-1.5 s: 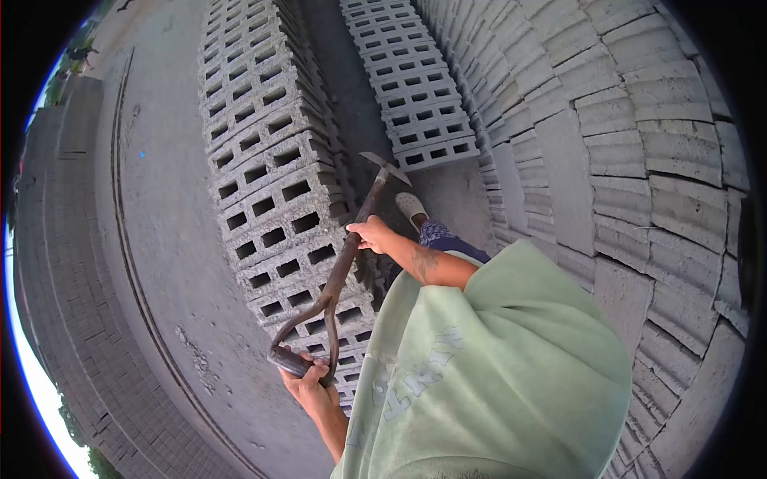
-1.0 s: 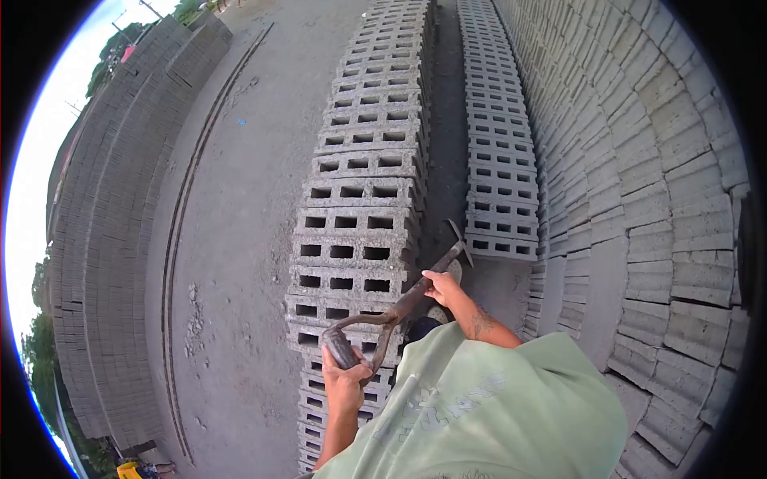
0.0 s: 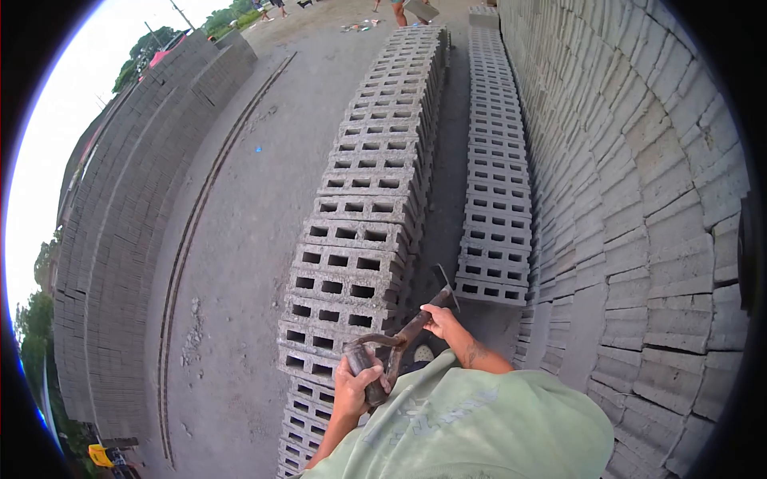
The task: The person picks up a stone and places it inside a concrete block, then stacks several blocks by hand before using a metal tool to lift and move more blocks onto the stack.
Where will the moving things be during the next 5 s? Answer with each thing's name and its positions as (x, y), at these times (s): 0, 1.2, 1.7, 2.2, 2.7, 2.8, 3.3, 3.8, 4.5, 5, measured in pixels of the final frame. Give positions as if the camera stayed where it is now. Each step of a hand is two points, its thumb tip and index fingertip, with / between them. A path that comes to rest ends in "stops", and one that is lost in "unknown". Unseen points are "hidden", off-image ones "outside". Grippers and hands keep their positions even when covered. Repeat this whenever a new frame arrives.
shovel with D-handle: (413, 326) outside outside outside outside hidden hidden hidden hidden hidden
left hand: (378, 370)/(370, 352) outside unknown
right hand: (423, 305)/(424, 309) outside outside outside outside outside outside outside unknown

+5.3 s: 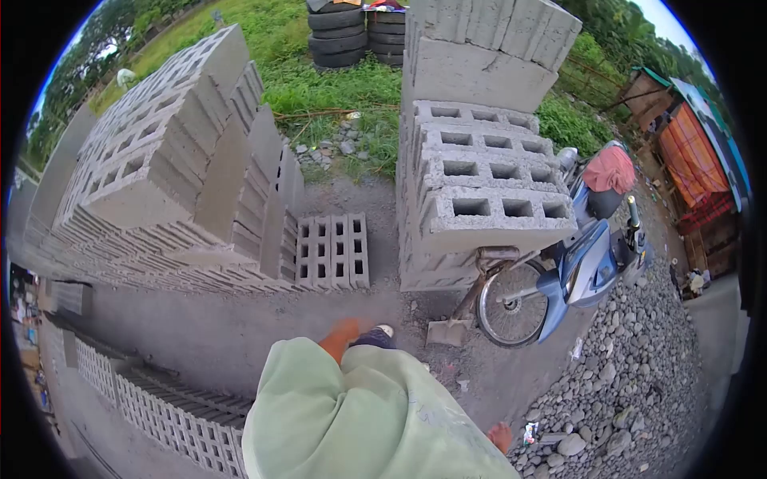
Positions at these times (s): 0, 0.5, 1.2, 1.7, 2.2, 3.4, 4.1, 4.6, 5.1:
left hand: (361, 329)/(362, 325) (325, 360)/(324, 361) (312, 262)/(314, 265) (267, 315)/(244, 307) (317, 439)/(316, 440) (457, 467)/(460, 463) outside outside outside
right hand: (504, 420)/(503, 419) (446, 339)/(448, 336) (343, 272)/(338, 284) (261, 313)/(251, 340) (300, 308)/(306, 316) (363, 449)/(361, 442) outside outside outside

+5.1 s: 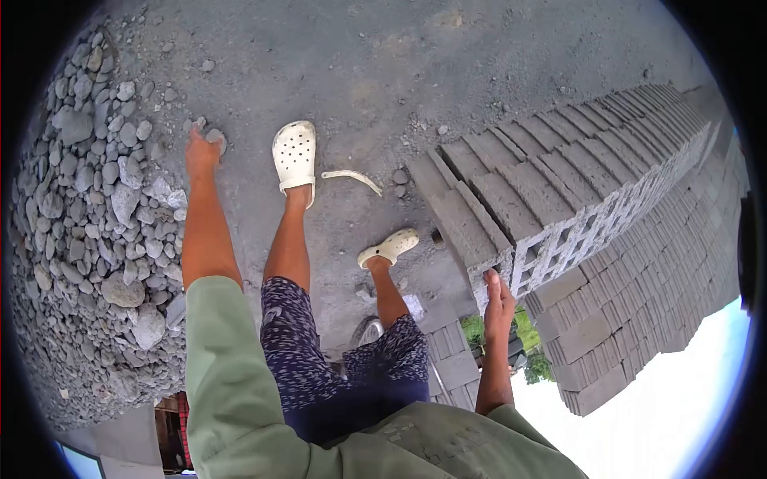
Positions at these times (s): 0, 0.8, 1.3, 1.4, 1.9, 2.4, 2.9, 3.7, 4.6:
rounded grey stone: (216, 140) (282, 136) (403, 215) (399, 195) (389, 183) (445, 231) (475, 313) (305, 199) (504, 281)
hollow concrete block: (473, 234) (475, 236) (473, 240) (476, 239) (481, 249) (482, 251) (490, 260) (482, 270) (460, 271)
left hand: (218, 136)/(195, 122) (274, 140)/(268, 122) (412, 208)/(397, 196) (409, 195)/(382, 178) (418, 189)/(384, 166) (447, 232)/(441, 213) (473, 293)/(461, 287) (304, 176)/(273, 150) (476, 289)/(471, 276)
right hand: (494, 277)/(491, 271) (478, 251)/(489, 267) (489, 268)/(503, 284) (493, 269)/(506, 285) (495, 277)/(503, 289) (497, 289)/(502, 295) (510, 302)/(507, 300) (494, 252)/(487, 269) (479, 321)/(475, 320)

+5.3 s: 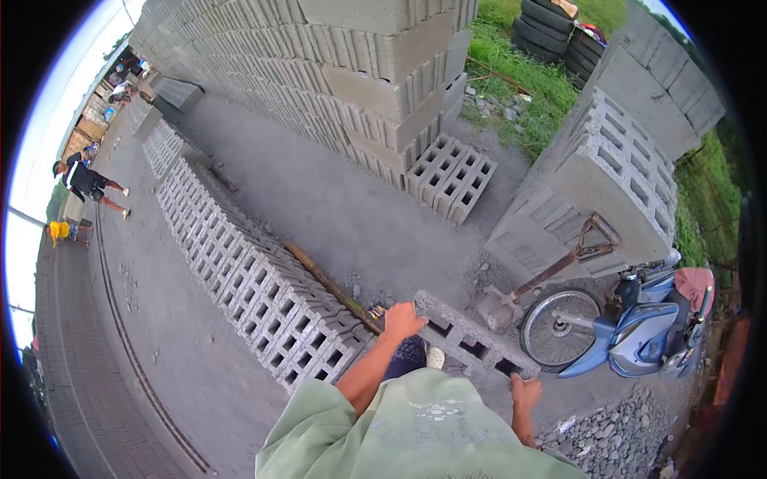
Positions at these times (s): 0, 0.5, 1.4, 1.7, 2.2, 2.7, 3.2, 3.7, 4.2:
hollow concrete block: (475, 344) (463, 212) (472, 161) (475, 156) (470, 143) stops
left hand: (424, 319)/(409, 313) (435, 168)/(427, 165) (472, 145)/(464, 141) (472, 141)/(464, 140) (468, 130)/(461, 129) (468, 131)/(460, 129) (471, 127)/(461, 124) (427, 183)/(422, 183) (414, 149)/(429, 147)
right hand: (515, 375)/(527, 381) (492, 238)/(501, 252) (498, 171)/(504, 180) (503, 166)/(507, 174) (498, 151)/(503, 157) (499, 150)/(503, 155) (498, 148)/(507, 158) (454, 218)/(457, 230) (410, 138)/(405, 138)

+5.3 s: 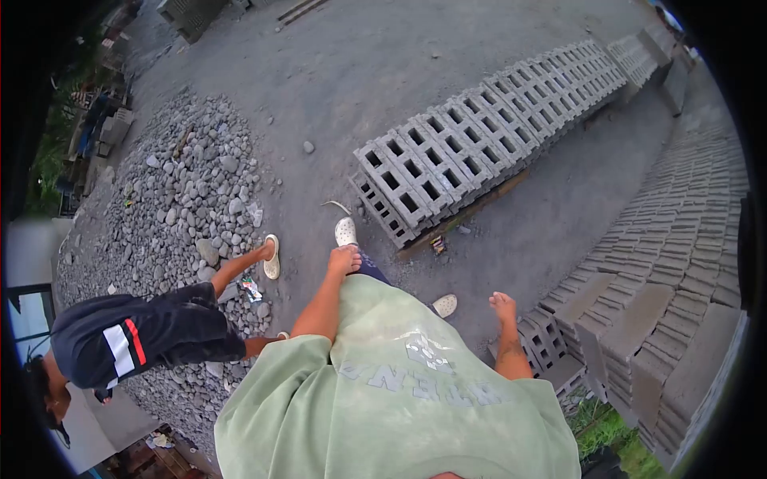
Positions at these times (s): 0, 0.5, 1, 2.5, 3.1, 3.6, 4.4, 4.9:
metal frame tool: hidden hidden (354, 179) (295, 116) (307, 124) (295, 120) (346, 151) (296, 111)
hollow concrete block: (391, 182) (391, 182) (391, 182) (387, 180) (379, 167) (377, 166) (376, 166) (385, 176)
left hand: (355, 245)/(359, 248) (344, 180)/(345, 184) (340, 182)/(340, 183) (299, 113)/(300, 115) (311, 121)/(312, 122) (303, 118)/(303, 120) (341, 151)/(340, 153) (286, 109)/(292, 113)
right hand: (493, 293)/(492, 293) (365, 208)/(368, 212) (369, 206)/(360, 214) (365, 158)/(372, 168) (365, 149)/(370, 153) (365, 152)/(369, 155) (363, 149)/(368, 154) (359, 143)/(366, 157)

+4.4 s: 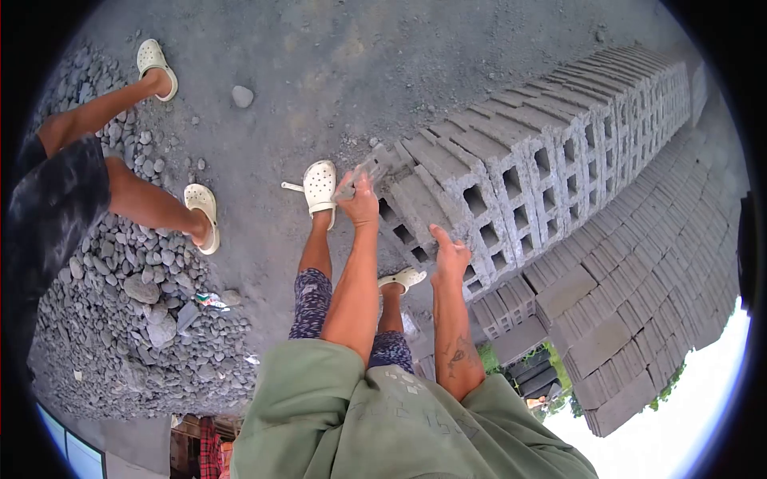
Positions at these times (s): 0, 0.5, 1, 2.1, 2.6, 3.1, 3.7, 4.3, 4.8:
metal frame tool: (366, 174) (256, 179) (422, 99) outside outside (457, 52) (431, 40) (519, 4) (479, 14)
hollow concrete block: (431, 222) (448, 243) (432, 224) stops
hollow concrete block: (482, 228) (482, 228) (479, 228) (467, 217) (467, 214) (472, 206) stops
hollow concrete block: (518, 213) (518, 213) (518, 213) (518, 213) (518, 213) (518, 213) (518, 213) (514, 215) (505, 199)
left hand: (354, 174)/(352, 177) (215, 182)/(244, 193) (421, 72)/(414, 125) outside outside/(463, 18) (458, 55)/(467, 64) (430, 34)/(430, 52) (525, 10)/(525, 29) (480, 17)/(482, 30)
right hand: (433, 226)/(446, 247) (414, 189)/(420, 210) (470, 182)/(473, 201) (479, 198)/(489, 218) (470, 202)/(477, 217) (474, 195)/(484, 214) (443, 158)/(451, 187) (492, 155)/(494, 176) (518, 186)/(516, 203)

